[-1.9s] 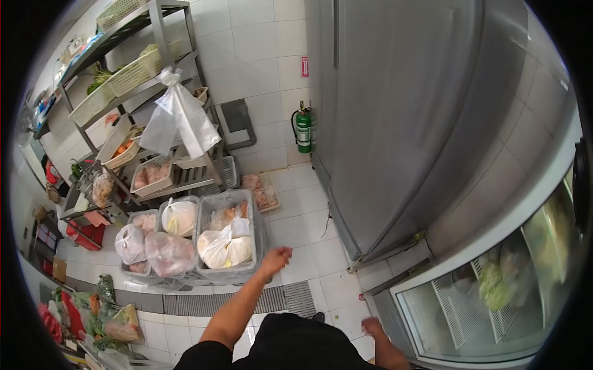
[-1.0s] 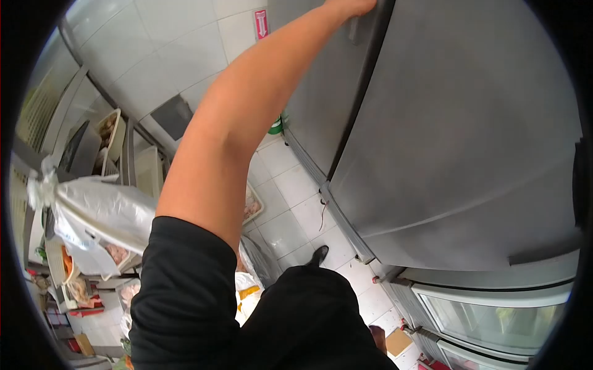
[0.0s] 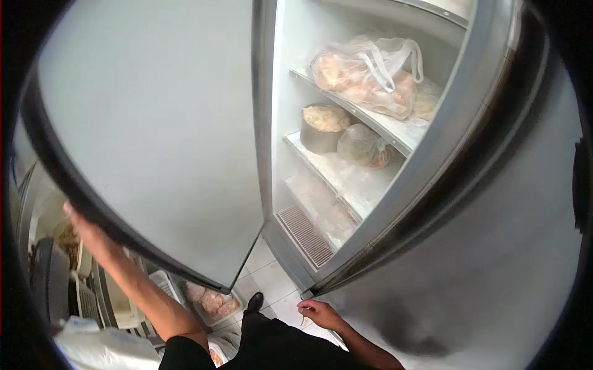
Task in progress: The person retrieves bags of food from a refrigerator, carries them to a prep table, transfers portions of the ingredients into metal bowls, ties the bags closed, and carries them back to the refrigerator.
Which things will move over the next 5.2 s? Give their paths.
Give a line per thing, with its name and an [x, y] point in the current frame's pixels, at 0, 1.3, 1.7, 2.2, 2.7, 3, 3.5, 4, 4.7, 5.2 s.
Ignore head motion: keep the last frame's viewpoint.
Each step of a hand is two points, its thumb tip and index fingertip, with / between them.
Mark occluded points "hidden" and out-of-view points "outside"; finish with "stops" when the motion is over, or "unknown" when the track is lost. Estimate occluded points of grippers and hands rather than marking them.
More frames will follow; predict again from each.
stainless steel refrigerator door: [162, 129] [187, 57] stops
plastic bag of pinkish food: [366, 79] [365, 84] [356, 63] [254, 206] [299, 247] [272, 250] [305, 238] stops
left hand: [71, 209]/[76, 194] [391, 71]/[388, 50] [327, 0]/[341, 3] [251, 139]/[262, 144] [314, 236]/[308, 243] [288, 237]/[281, 242] [301, 228]/[305, 229] [313, 241]/[302, 233] [311, 247]/[305, 249] [299, 244]/[288, 244]
right hand: [299, 307]/[298, 303] [291, 245]/[294, 244] [317, 205]/[330, 197] [234, 235]/[277, 211] [283, 264]/[298, 265] [264, 267]/[270, 269] [303, 309]/[298, 310] [304, 308]/[302, 309] [299, 318]/[298, 321] [302, 319]/[301, 322]

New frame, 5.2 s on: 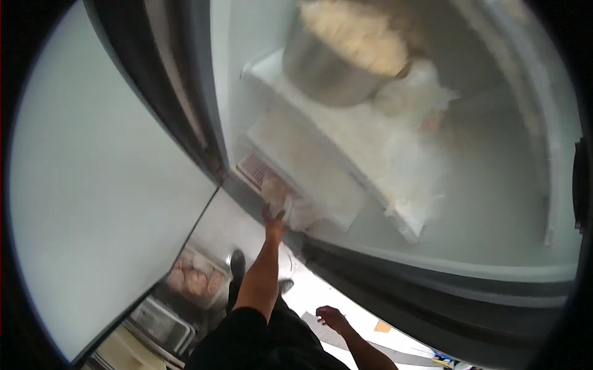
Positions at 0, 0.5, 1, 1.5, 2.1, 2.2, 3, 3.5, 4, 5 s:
plastic bag of pinkish food: [287, 202] [301, 221] stops
plastic bag of pale food strips: hidden hidden outside hidden [225, 368] [225, 331] [289, 274] [294, 274] stops
left hand: [282, 210]/[263, 207] [244, 179]/[242, 160] unknown
right hand: [317, 309]/[315, 309] [296, 285]/[294, 280] [317, 299]/[315, 289] [368, 329]/[369, 313] outside/[154, 361] [235, 307]/[224, 267] [303, 273]/[314, 261] [307, 274]/[317, 264] [309, 270]/[319, 260] [314, 274]/[322, 262]

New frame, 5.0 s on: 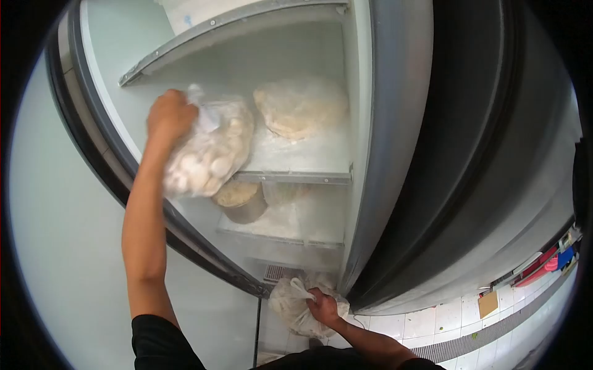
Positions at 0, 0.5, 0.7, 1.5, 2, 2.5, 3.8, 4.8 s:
plastic bag of pale food strips: [304, 307] [321, 309] [327, 308] [339, 338] outside outside [508, 369] [502, 364]
plastic bag of round white food pieces: [209, 148] [219, 319] [269, 366] outside outside [513, 325] [528, 343] [518, 346]
left hand: [188, 108]/[182, 106] [180, 318]/[178, 328] outside outside unknown
right hand: [307, 298]/[309, 290] [318, 299]/[318, 295] [319, 303]/[319, 299] outside/[351, 367] outside unknown

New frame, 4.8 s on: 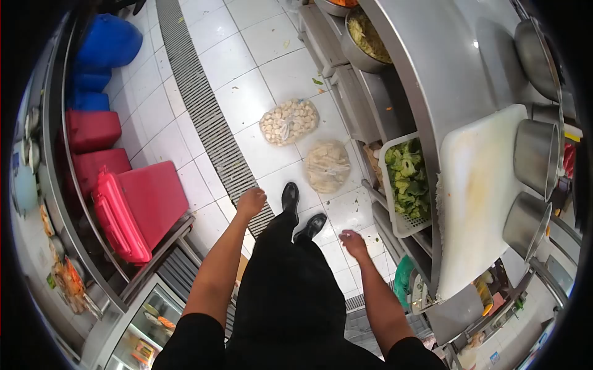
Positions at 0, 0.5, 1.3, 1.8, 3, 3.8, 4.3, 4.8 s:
plastic bag of pale food strips: [327, 166] [327, 166] [327, 166] [327, 166] [302, 148] [521, 258] [491, 238] [491, 238]
plastic bag of round white food pieces: [288, 122] [288, 122] [270, 128] [278, 122] [235, 160] hidden hidden hidden
left hand: [265, 193]/[263, 192] [286, 132]/[284, 125] [269, 138]/[265, 134] [280, 129]/[275, 122] [235, 173]/[229, 174] unknown
right hand: [339, 234]/[343, 231] [333, 226]/[333, 226] [318, 208]/[318, 209] [310, 195]/[309, 197] [307, 158]/[307, 159] [546, 283]/[545, 276] [493, 309]/[492, 307] [370, 322]/[363, 317]

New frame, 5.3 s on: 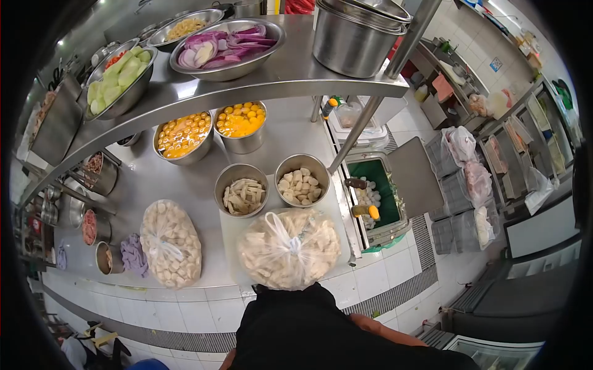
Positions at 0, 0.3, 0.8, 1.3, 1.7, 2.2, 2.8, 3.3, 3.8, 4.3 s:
plastic bag of pale food strips: [288, 249] [288, 249] [288, 249] [288, 249] [288, 249] [288, 249] [288, 249] [292, 248] [301, 244] [249, 257]
plastic bag of round white food pieces: [170, 243] [170, 243] [170, 243] [170, 243] [170, 243] [170, 243] [170, 243] [170, 243] [170, 243] [153, 242]
metal bowl of round white pieces: [302, 181] [302, 181] [302, 181] [302, 181] [302, 181] [302, 181] [237, 167] [214, 161] [244, 179] [243, 182]
metal bowl of pale strips: [242, 191] [242, 191] [242, 191] [242, 191] [242, 191] [242, 191] [242, 191] [243, 197] [299, 177] [298, 178]
left hand: [249, 346]/[253, 345] [252, 348]/[257, 347] [255, 355]/[259, 355] [228, 314]/[226, 314] [252, 218]/[245, 199] [272, 203]/[274, 185] [238, 187]/[234, 183] [233, 175]/[222, 172] [271, 167]/[261, 173] [175, 237]/[164, 223]
right hand: [344, 321]/[340, 322] [356, 326]/[341, 318] [357, 322]/[355, 319] [361, 284]/[361, 285] [327, 232]/[328, 228] [323, 245]/[323, 241] [321, 247]/[321, 244] [293, 248]/[295, 241] [306, 245]/[304, 239] [264, 258]/[258, 253]

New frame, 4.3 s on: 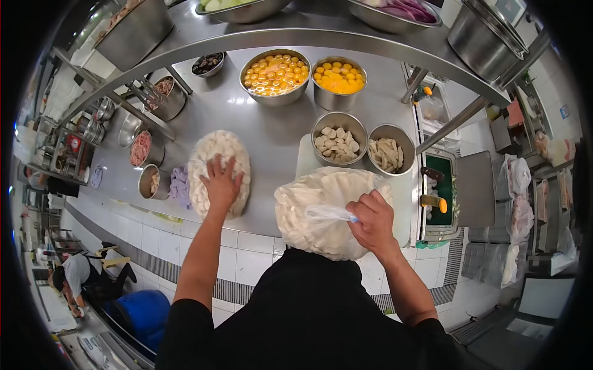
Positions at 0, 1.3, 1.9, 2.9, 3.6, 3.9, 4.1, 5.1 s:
plastic bag of pale food strips: [329, 213] [339, 203] [341, 206] [338, 205] [339, 205] [339, 204] [343, 206] [350, 213]
plastic bag of round white food pieces: [219, 173] [207, 168] stops
left hand: [242, 175]/[234, 157] [342, 202]/[344, 193] [348, 177]/[350, 173] [364, 202]/[358, 189] [365, 202]/[357, 196] [359, 203]/[352, 199] [354, 205]/[354, 197] [328, 167]/[339, 165]
right hand: [351, 216]/[350, 209] [368, 184]/[363, 186] [359, 196]/[363, 192] [367, 200]/[369, 206] [370, 216]/[382, 225] [404, 221]/[416, 233] [428, 185]/[423, 187] [356, 203]/[355, 197]

